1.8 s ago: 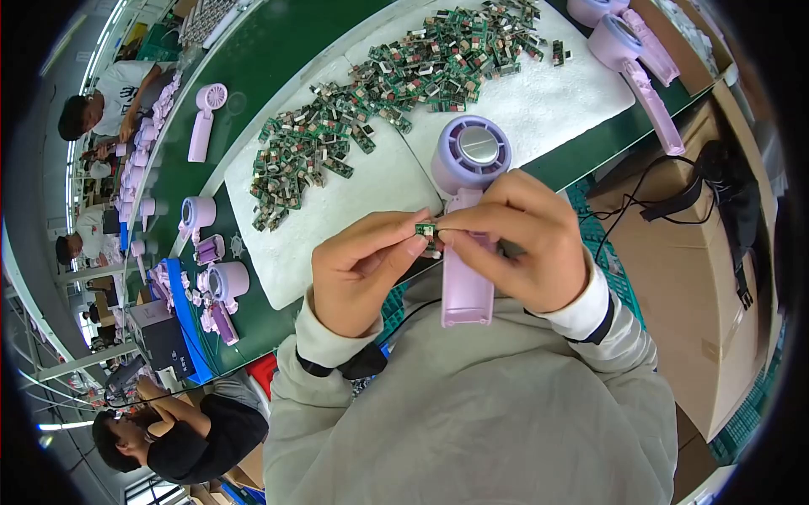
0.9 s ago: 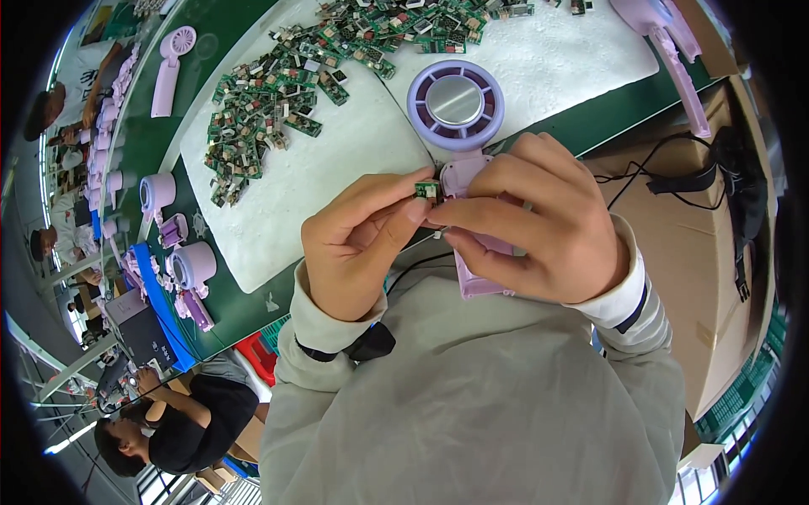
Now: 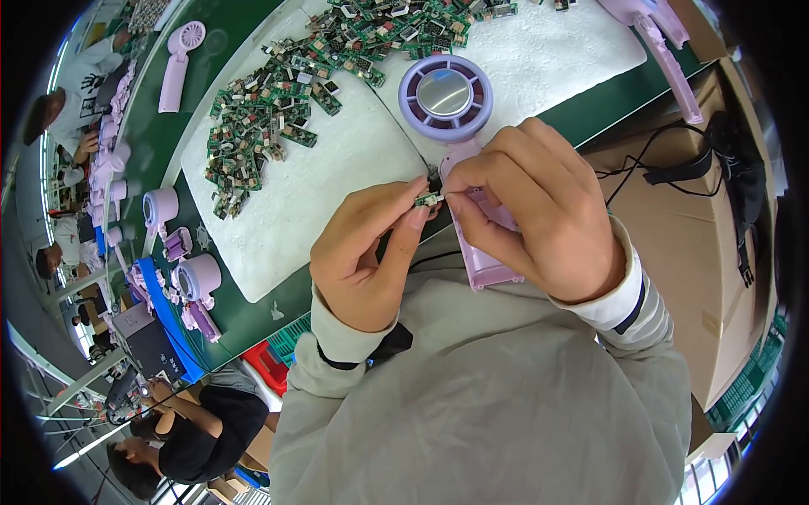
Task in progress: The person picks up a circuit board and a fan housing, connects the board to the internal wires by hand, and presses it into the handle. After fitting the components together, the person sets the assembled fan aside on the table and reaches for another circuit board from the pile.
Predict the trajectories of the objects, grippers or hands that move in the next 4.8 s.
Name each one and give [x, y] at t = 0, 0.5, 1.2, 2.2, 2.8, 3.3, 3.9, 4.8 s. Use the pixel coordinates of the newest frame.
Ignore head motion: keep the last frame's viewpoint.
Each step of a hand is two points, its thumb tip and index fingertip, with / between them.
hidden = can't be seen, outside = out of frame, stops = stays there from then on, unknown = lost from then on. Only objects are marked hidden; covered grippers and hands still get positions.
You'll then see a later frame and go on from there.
lilac handheld fan housing: [463, 162] [469, 192] [469, 180] [285, 218] outside outside stops
lilac handheld fan housing: [655, 40] [655, 40] [655, 40] [655, 40] [655, 40] [655, 40] [639, 40] [508, 125]
small green circuit board: [429, 199] [440, 235] [449, 228] [304, 208] hidden hidden hidden hidden
left hand: [416, 218]/[420, 180] [426, 250]/[437, 217] [435, 247]/[448, 214] [336, 257]/[332, 159] [220, 2]/[225, 8] [254, 93]/[254, 86] [236, 121]/[233, 100] [314, 215]/[313, 192]
right hand: [470, 194]/[469, 181] [477, 224]/[478, 211] [479, 231]/[479, 209] [461, 208]/[489, 210] [450, 139]/[494, 154] [568, 119]/[593, 96] [653, 121]/[671, 99] [555, 216]/[555, 161]

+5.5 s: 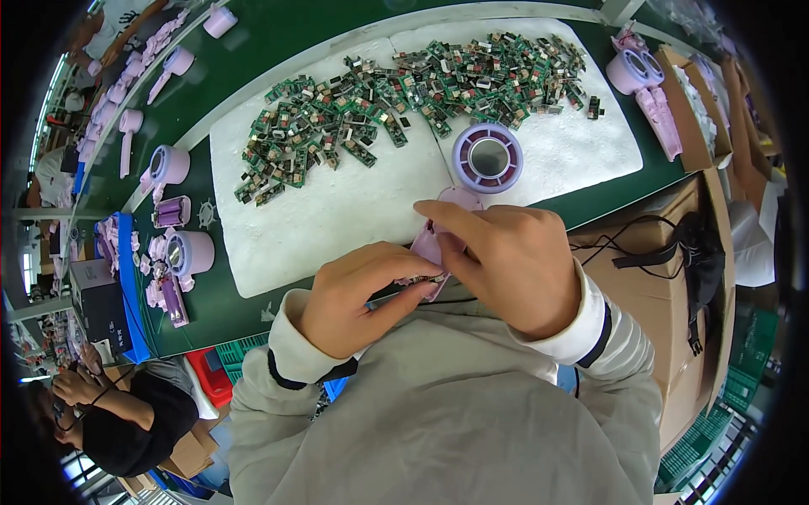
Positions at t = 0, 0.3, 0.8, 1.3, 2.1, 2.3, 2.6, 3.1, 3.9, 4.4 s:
lilac handheld fan housing: [463, 202] [467, 203] [467, 206] [459, 207] [465, 219] [467, 226] [463, 233] [452, 221] [458, 217] [461, 211]
small green circuit board: [417, 280] [422, 282] [405, 216] [414, 212] [430, 232] [436, 245] [438, 247] [418, 224] [424, 218] [423, 218]
left hand: [421, 291]/[433, 270] [423, 294]/[434, 272] [403, 236]/[408, 202] [407, 230]/[410, 196] [411, 248]/[424, 216] [416, 262]/[434, 229] [420, 265]/[437, 236] [409, 239]/[413, 208] [414, 236]/[418, 204] [413, 237]/[418, 202]
right hand: [452, 243]/[437, 209] [457, 235]/[437, 213] [451, 226]/[451, 204] [457, 230]/[451, 214] [461, 242]/[459, 230] [465, 253]/[466, 236] [461, 254]/[463, 234] [469, 267]/[475, 253] [474, 264]/[478, 247] [456, 255]/[436, 233]

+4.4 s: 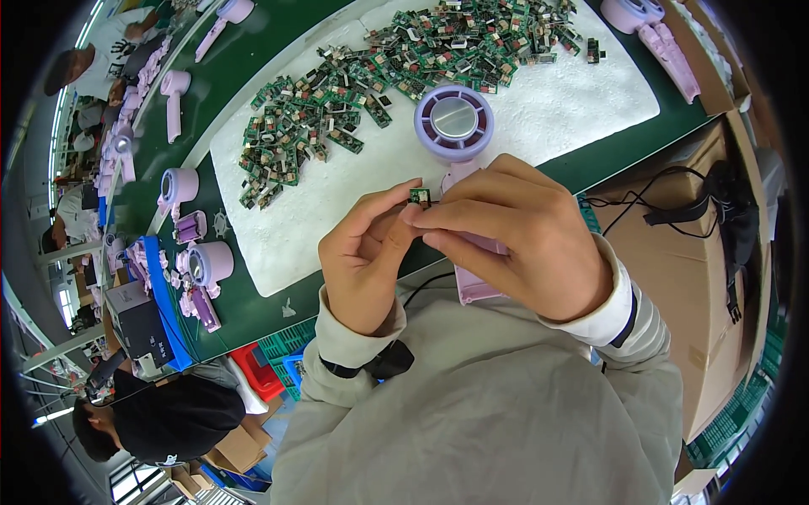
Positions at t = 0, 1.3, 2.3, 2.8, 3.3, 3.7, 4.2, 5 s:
lilac handheld fan housing: [465, 183] [464, 185] [461, 190] [395, 195] outside outside outside hidden
lilac handheld fan housing: [225, 23] [225, 23] [225, 23] [225, 23] outside outside outside [467, 158]
small green circuit board: [420, 197] [422, 200] [433, 214] [344, 175] hidden hidden hidden hidden
left hand: [411, 219]/[412, 182] [416, 216]/[415, 183] [416, 240]/[420, 209] [338, 225]/[354, 151] outside outside outside [435, 203]/[416, 175]
right hand: [456, 232]/[427, 213] [473, 223]/[458, 213] [455, 228]/[456, 215] [496, 179]/[527, 177] [520, 122]/[556, 147] [519, 131]/[549, 154] [530, 124]/[549, 144] [495, 166]/[520, 100]

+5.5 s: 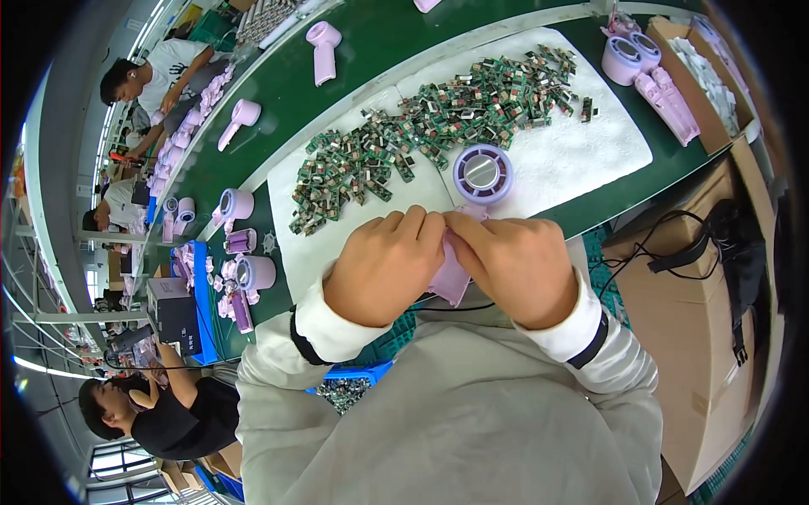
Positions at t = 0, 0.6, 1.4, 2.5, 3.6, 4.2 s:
lilac handheld fan housing: [468, 221] [474, 223] [482, 221] [477, 233] stops
small green circuit board: hidden [353, 178] [409, 221] [438, 241] [450, 238] [451, 237]
left hand: [432, 244]/[425, 236] [373, 195]/[365, 182] [397, 238]/[413, 207] [427, 252]/[438, 219] [441, 254]/[447, 220] [443, 252]/[448, 222]
right hand: [466, 240]/[458, 221] [462, 237]/[462, 227] [471, 248]/[467, 236] [466, 255]/[465, 242] [477, 273]/[467, 257] [472, 266]/[468, 256]

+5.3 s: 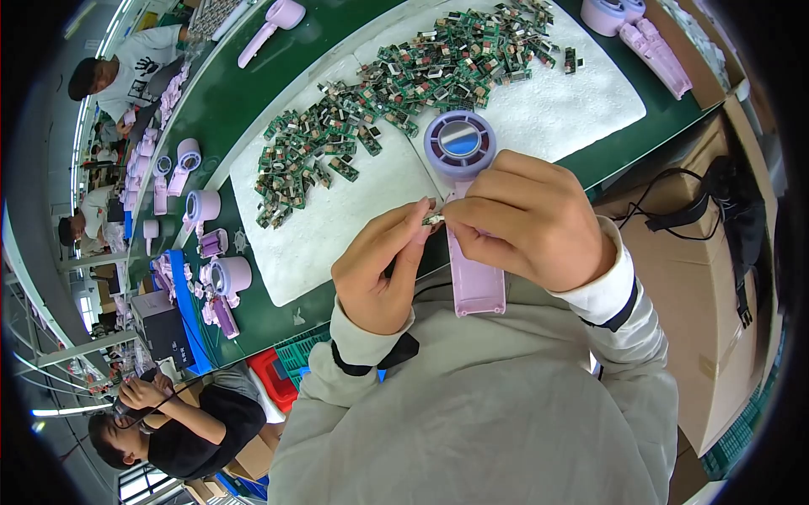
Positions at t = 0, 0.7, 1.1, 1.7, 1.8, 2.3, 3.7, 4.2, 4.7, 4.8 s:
lilac handheld fan housing: [468, 202] [457, 204] [416, 249] hidden hidden hidden [263, 19] stops
lilac handheld fan housing: [272, 28] [272, 28] [272, 28] [272, 28] [272, 28] outside [452, 211] [464, 208] [471, 210] [475, 209]
small green circuit board: [432, 218] [430, 221] [382, 213] hidden hidden hidden hidden hidden hidden hidden
small green circuit board: hidden hidden hidden hidden hidden hidden hidden [368, 199] [421, 216] [424, 219]
left hand: [421, 234]/[425, 202] [415, 245]/[418, 212] [351, 266]/[385, 172] [248, 60]/[238, 53] [257, 52]/[241, 42] [299, 6]/[291, 11] [385, 202]/[368, 192] [374, 207]/[367, 182] [416, 231]/[416, 197] [418, 234]/[418, 199]
right hand: [472, 229]/[466, 214] [451, 239]/[447, 228] [467, 233]/[457, 207] [523, 133]/[527, 126] [523, 133]/[527, 126] [515, 137]/[517, 130] [439, 235]/[439, 227] [448, 231]/[444, 218] [459, 233]/[447, 218] [463, 235]/[451, 220]

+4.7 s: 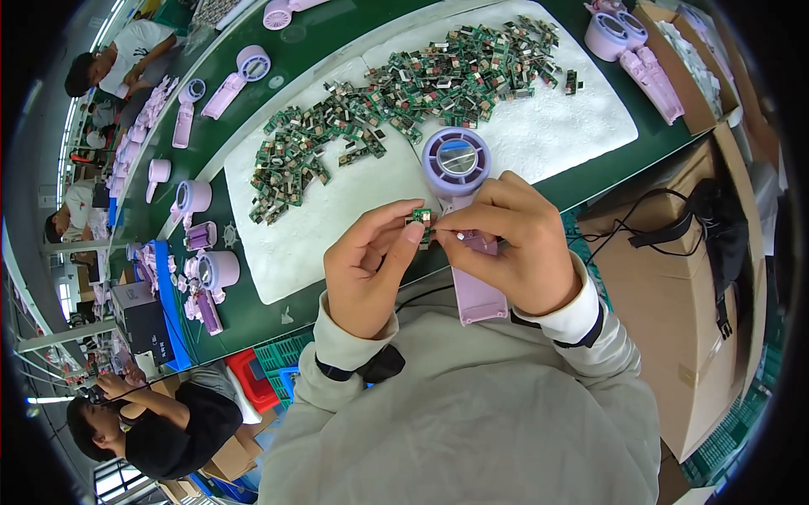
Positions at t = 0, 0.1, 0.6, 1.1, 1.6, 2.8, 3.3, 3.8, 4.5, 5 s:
lilac handheld fan housing: [465, 217] [469, 216] [467, 215] [468, 215] [476, 216] [474, 206] [477, 206] [478, 214] [343, 121] [195, 120]
lilac handheld fan housing: [236, 81] [236, 81] [236, 81] [236, 81] [236, 81] [236, 81] [236, 81] [236, 81] [236, 81] [260, 28]
small green circuit board: [420, 220] [422, 223] [427, 230] [431, 230] [448, 219] [443, 220] [451, 226] [451, 230] [311, 92] hidden
left hand: [414, 234]/[415, 200] [416, 237]/[418, 203] [417, 246]/[421, 210] [422, 249]/[427, 214] [432, 240]/[438, 210] [432, 238]/[435, 208] [437, 243]/[444, 213] [435, 247]/[444, 222] [231, 94]/[307, 75] [276, 35]/[254, 31]
right hand: [456, 238]/[447, 222] [460, 240]/[450, 225] [463, 243]/[453, 227] [464, 244]/[457, 228] [461, 243]/[463, 231] [489, 226]/[472, 204] [487, 237]/[472, 217] [476, 242]/[467, 224] [548, 175]/[541, 144] [649, 134]/[654, 119]

